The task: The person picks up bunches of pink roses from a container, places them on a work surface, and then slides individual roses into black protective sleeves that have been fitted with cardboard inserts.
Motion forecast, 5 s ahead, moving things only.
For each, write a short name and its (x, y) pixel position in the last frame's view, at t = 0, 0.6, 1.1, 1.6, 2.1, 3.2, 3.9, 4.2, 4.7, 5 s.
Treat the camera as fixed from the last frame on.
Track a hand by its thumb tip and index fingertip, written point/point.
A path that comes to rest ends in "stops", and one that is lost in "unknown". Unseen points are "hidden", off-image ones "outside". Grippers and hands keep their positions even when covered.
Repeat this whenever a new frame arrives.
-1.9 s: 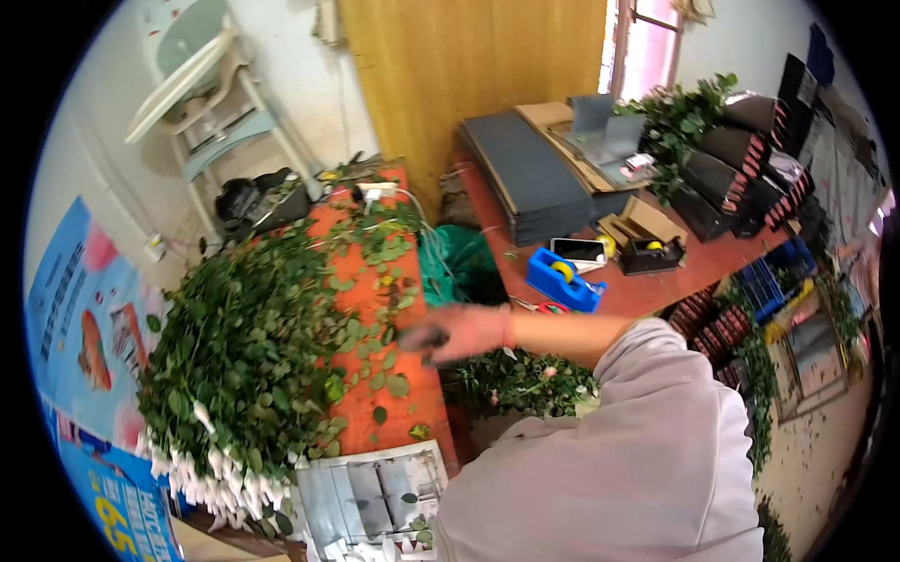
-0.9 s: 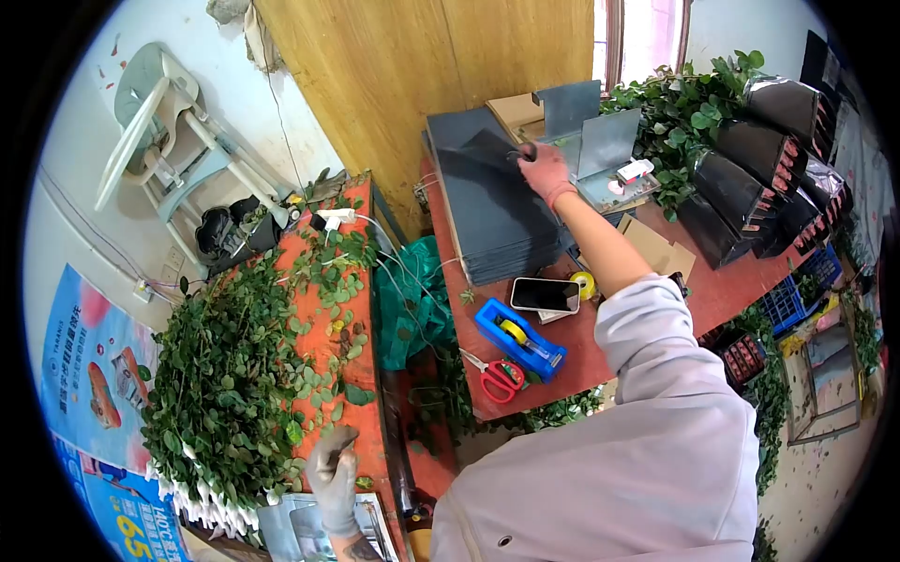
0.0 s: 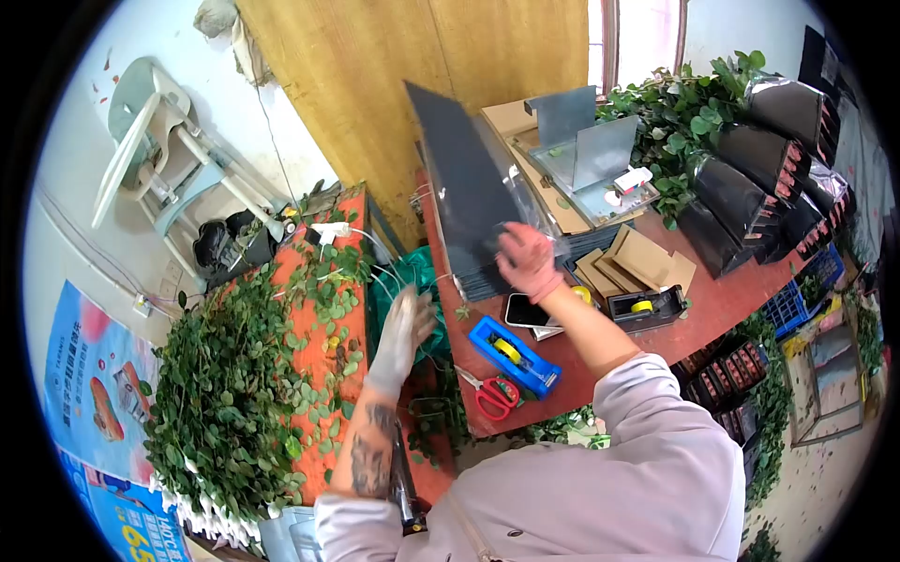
black corrugated wrapping sheet: (467, 190) (334, 281) (292, 352) (251, 561) (274, 545) (290, 530) (292, 539) (281, 543) (308, 505) (304, 510)
left hand: (402, 296)/(416, 288) (279, 359)/(282, 302) outside (301, 559)/(303, 548) outside outside outside outside outside outside
right hand: (498, 256)/(501, 239) (509, 238)/(517, 201) (161, 255)/(154, 224) (158, 509)/(149, 511) (304, 553)/(303, 558) (334, 536)/(329, 550) (326, 552)/outside (329, 545)/(321, 557) (345, 522)/(341, 530) (342, 527)/(336, 535)

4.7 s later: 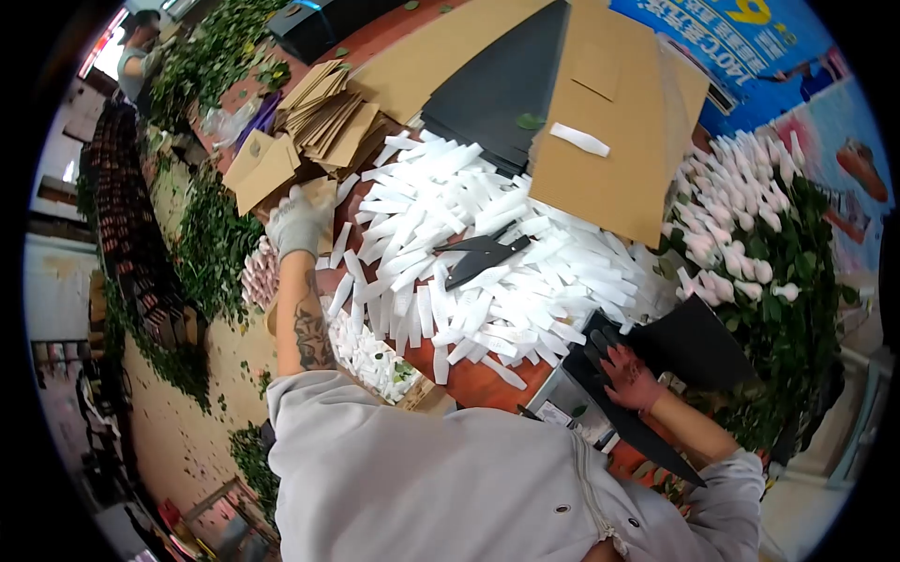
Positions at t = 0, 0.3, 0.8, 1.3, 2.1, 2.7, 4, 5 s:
black corrugated wrapping sheet: (647, 368) (648, 364) (722, 443) (658, 367) (611, 410) (624, 407) (602, 402) (636, 396)
small brown cardboard insert: (321, 200) (309, 203) (718, 335) (662, 427) (595, 362) (603, 370) (590, 363) (621, 380)
left hand: (330, 198)/(298, 195) (323, 228)/(279, 211) (699, 395)/(679, 313) (598, 424)/(614, 404) (563, 404)/(574, 391) (575, 390)/(598, 371) (588, 429)/(585, 423) (596, 445)/(593, 425)
right hand: (600, 387)/(597, 361) (600, 383)/(598, 356) (749, 407)/(768, 347) (693, 417)/(672, 414) (623, 370)/(620, 379) (642, 413)/(645, 391) (600, 400)/(603, 368) (747, 416)/(761, 386)

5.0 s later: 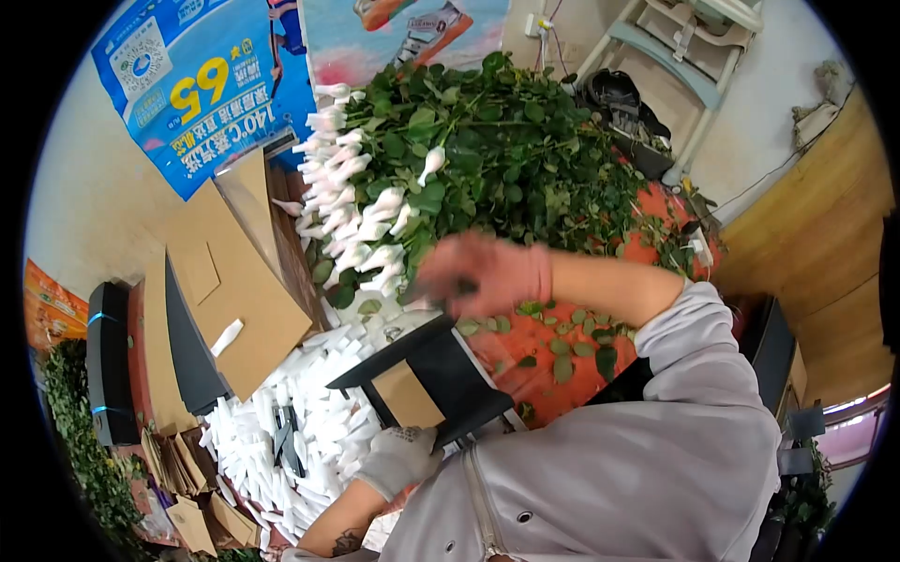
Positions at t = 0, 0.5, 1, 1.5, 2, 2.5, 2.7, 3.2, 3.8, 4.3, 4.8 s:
bunch of pink roses: hidden (476, 137) (474, 1) (413, 91) (399, 101) (465, 85) (473, 92) (485, 77) (751, 64) (658, 174) (439, 389)
left hand: (439, 451)/(426, 442) (401, 311)/(388, 286) (401, 245)/(394, 230) (329, 171)/(327, 171) (346, 192)/(345, 189) (432, 91)/(401, 69) (458, 104)/(456, 90) (483, 95)/(465, 64) (428, 191)/(419, 152) (362, 125)/(363, 100) (382, 433)/(376, 411)
right hand: (451, 313)/(418, 291) (442, 132)/(446, 134) outside (397, 102)/(393, 88) (390, 100)/(383, 95) (461, 103)/(458, 66) (470, 119)/(469, 74) (468, 88)/(469, 53) (803, 63)/(786, 46) (631, 187)/(605, 158) (460, 387)/(435, 362)

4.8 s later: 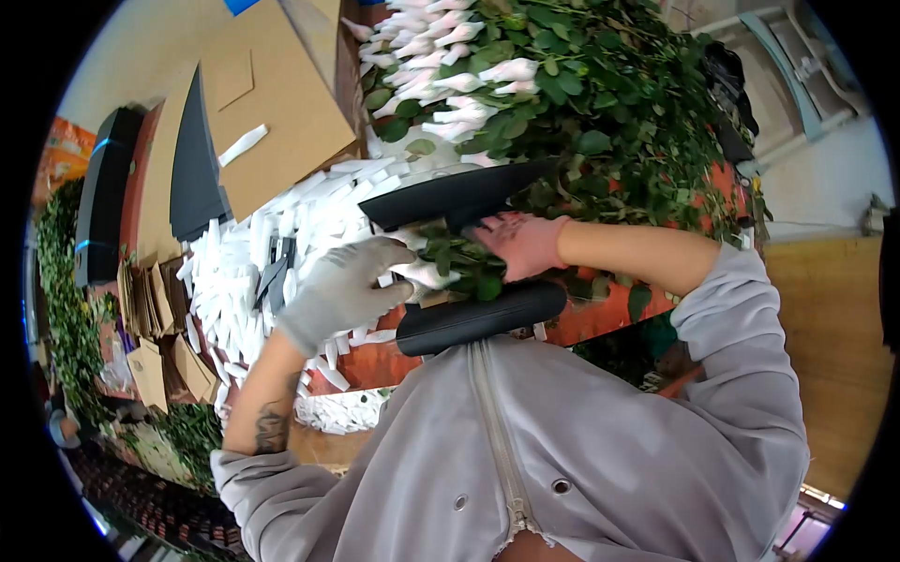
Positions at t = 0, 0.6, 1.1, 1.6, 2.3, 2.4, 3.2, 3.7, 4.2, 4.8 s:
bunch of pink roses: (485, 256) (465, 252) (484, 247) (493, 253) (525, 252) (545, 247) (490, 262) (478, 253) (491, 239) (493, 240)
left hand: (409, 286)/(408, 257) (425, 284)/(421, 253) (419, 288)/(418, 253) (436, 282)/(421, 252) (443, 281)/(447, 242) (441, 283)/(446, 243) (428, 302)/(415, 263) (427, 293)/(415, 251) (415, 303)/(418, 289) (367, 297)/(364, 290)
right hand: (500, 263)/(481, 227) (493, 284)/(484, 264) (520, 242)/(507, 223) (521, 273)/(515, 261) (581, 288)/(557, 268) (600, 268)/(583, 245) (497, 238)/(472, 224) (477, 245)/(457, 234) (478, 291)/(459, 272) (476, 284)/(459, 276)

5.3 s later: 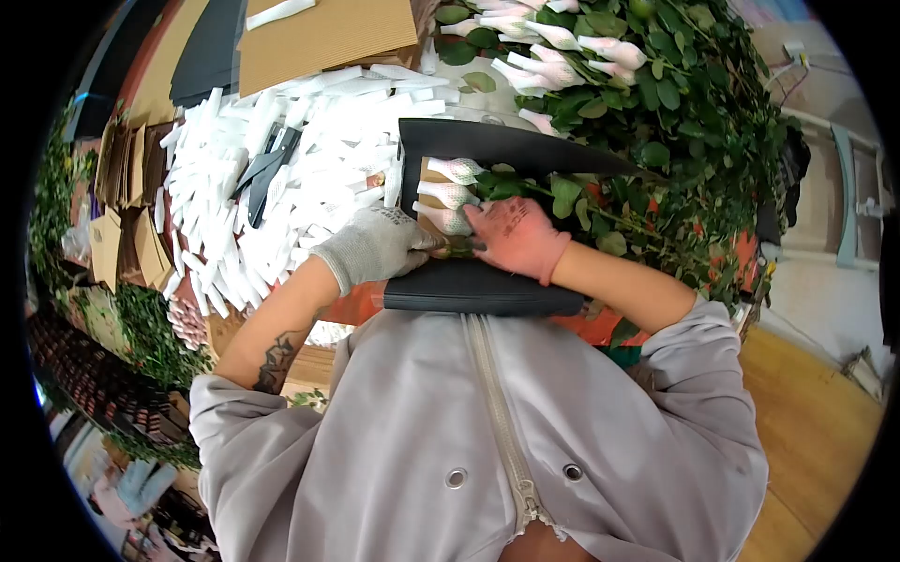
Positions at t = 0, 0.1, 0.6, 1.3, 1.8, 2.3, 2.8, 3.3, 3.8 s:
left hand: (421, 256)/(428, 242) (424, 257)/(432, 246) (422, 245)/(423, 231) (349, 217)/(351, 213) (410, 233)/(430, 220) (423, 258)/(429, 241) (411, 206)/(415, 194) (336, 180)/(341, 175) (430, 236)/(442, 205)
right hand: (476, 247)/(473, 217) (479, 251)/(470, 214) (475, 237)/(461, 220) (473, 245)/(462, 216) (473, 235)/(464, 223) (475, 221)/(478, 194) (476, 222)/(467, 201) (478, 217)/(471, 204) (490, 212)/(484, 180)

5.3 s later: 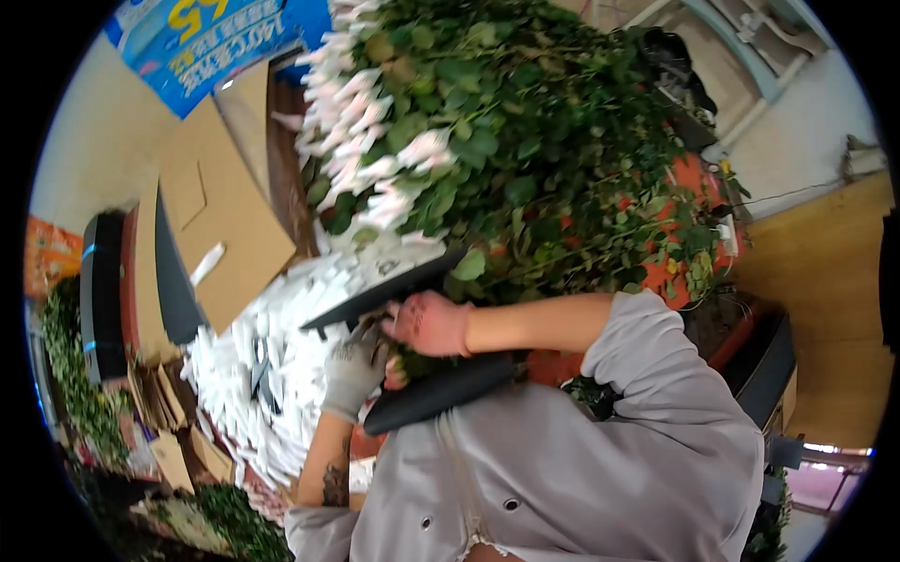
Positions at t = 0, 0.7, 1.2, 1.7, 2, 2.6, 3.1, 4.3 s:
single pink rose with net cap: hidden (459, 66) outside (578, 110) (583, 55) outside stops
small bunch of pink roses: hidden hidden hidden hidden hidden (404, 75) outside outside
left hand: (385, 346)/(379, 326) (387, 351)/(377, 325) (393, 350)/(382, 329) (396, 361)/(384, 327) stops
right hand: (412, 335)/(394, 320) (440, 67)/(437, 61) outside (629, 79)/(621, 52) (624, 55)/(616, 35) (384, 81)/(384, 76) outside outside

